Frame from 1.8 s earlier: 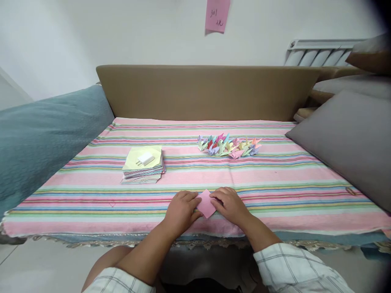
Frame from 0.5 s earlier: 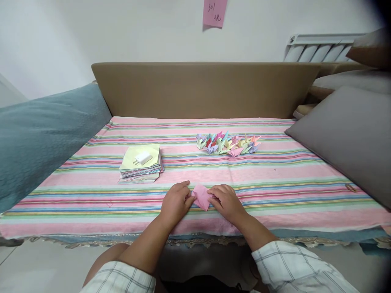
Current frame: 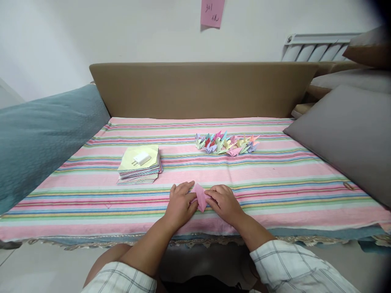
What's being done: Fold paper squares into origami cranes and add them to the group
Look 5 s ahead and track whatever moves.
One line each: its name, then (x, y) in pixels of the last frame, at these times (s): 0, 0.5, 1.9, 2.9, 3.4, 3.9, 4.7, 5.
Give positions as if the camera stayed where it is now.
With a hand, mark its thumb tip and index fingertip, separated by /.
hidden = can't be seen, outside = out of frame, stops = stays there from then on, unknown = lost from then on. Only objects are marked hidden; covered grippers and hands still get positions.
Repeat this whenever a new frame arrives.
pink origami paper: (201, 196) (201, 195) (202, 194) (205, 192) (208, 192) (206, 194) (202, 196) (200, 196)
left hand: (196, 202)/(199, 200) (197, 202)/(200, 201) (205, 212)/(204, 201) (207, 204)/(209, 197) (209, 203)/(207, 198) (204, 202)/(200, 202) (199, 203)/(193, 204) (200, 205)/(192, 204)
right hand: (207, 198)/(204, 194) (208, 199)/(205, 194) (209, 200)/(206, 196) (213, 197)/(211, 199) (213, 190)/(213, 189) (215, 190)/(211, 187) (219, 184)/(210, 186) (210, 197)/(205, 193)

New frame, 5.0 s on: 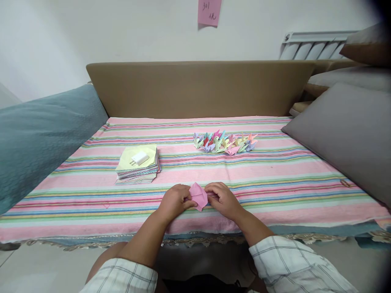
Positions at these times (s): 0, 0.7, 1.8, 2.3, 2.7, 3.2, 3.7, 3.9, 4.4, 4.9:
pink origami paper: (199, 195) (197, 197) (200, 196) (200, 195) (200, 195) (201, 195) (204, 190) (205, 190) (206, 192) (204, 194)
left hand: (198, 204)/(190, 203) (191, 193)/(190, 187) (191, 198)/(197, 200) (197, 204)/(195, 203) (197, 202)/(192, 203) (197, 200)/(198, 187) (204, 202)/(204, 205) (205, 199)/(203, 205) (205, 199)/(203, 201) (203, 201)/(203, 186)
right hand: (208, 196)/(203, 192) (205, 196)/(202, 195) (207, 196)/(205, 195) (208, 195)/(206, 197) (209, 201)/(205, 191) (207, 193)/(208, 189) (206, 195)/(207, 187) (206, 193)/(208, 191) (210, 189)/(207, 186) (211, 187)/(210, 183)

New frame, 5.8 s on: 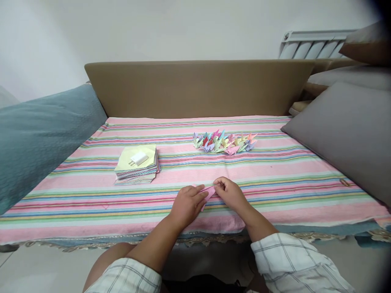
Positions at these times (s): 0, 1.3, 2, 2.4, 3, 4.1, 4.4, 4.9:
pink origami paper: (208, 193) (209, 194) (206, 195) (201, 199) (198, 198) stops
left hand: (205, 200)/(209, 194) (205, 202)/(209, 196) (205, 204)/(211, 197) (198, 200)/(202, 194) (193, 194)/(194, 192) (189, 201)/(194, 197) (189, 201)/(194, 199) (190, 202)/(192, 203)
right hand: (216, 187)/(214, 184) (221, 194)/(212, 191) (215, 198)/(207, 197) (213, 203)/(203, 195) (212, 205)/(201, 201) (210, 204)/(200, 198) (210, 205)/(200, 200) (209, 206)/(200, 202)

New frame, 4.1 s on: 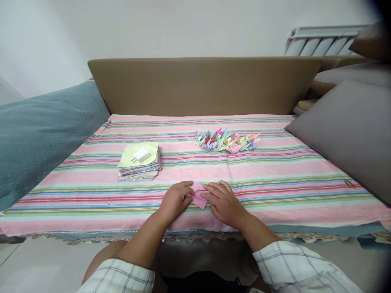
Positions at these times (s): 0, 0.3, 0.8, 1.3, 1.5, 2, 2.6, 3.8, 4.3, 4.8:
left hand: (191, 198)/(195, 194) (191, 199)/(195, 196) (191, 199)/(194, 200) (193, 198)/(190, 202) (192, 195)/(189, 199) (189, 194)/(191, 196) (188, 196)/(189, 196) (183, 195)/(191, 188) (199, 224)/(198, 200) (191, 211)/(188, 200)

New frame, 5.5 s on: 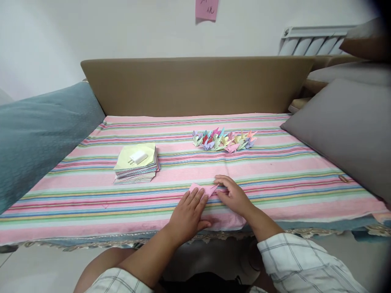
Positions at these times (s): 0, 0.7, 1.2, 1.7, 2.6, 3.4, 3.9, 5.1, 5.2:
right hand: (219, 191)/(214, 183) (216, 188)/(213, 187) (215, 188)/(214, 190) (216, 188)/(213, 189) (211, 187)/(213, 187) (225, 183)/(217, 177) (208, 215)/(205, 193) (214, 206)/(213, 190) (217, 203)/(215, 189)

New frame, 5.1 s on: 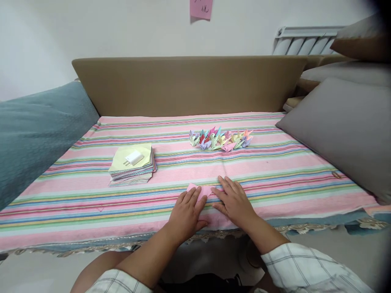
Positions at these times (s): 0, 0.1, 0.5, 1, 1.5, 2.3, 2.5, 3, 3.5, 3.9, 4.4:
pink origami paper: (203, 191) (203, 191) (201, 190) (198, 189) (203, 190) (201, 193) (200, 194) (200, 193) (202, 192) (195, 193) (194, 197)
left hand: (207, 224)/(207, 197) (207, 224)/(207, 197) (207, 222)/(207, 196) (206, 219)/(207, 195) (207, 224)/(207, 197) (204, 221)/(207, 195) (204, 221)/(207, 194) (207, 222)/(207, 195) (206, 222)/(206, 196) (199, 224)/(202, 199) (188, 226)/(186, 204)
right hand: (212, 205)/(211, 190) (214, 202)/(213, 189) (207, 208)/(204, 188) (196, 220)/(196, 188) (211, 198)/(216, 176) (199, 209)/(201, 183) (200, 210)/(201, 185) (205, 217)/(203, 190) (207, 209)/(208, 184) (200, 220)/(198, 191) (200, 214)/(198, 193)

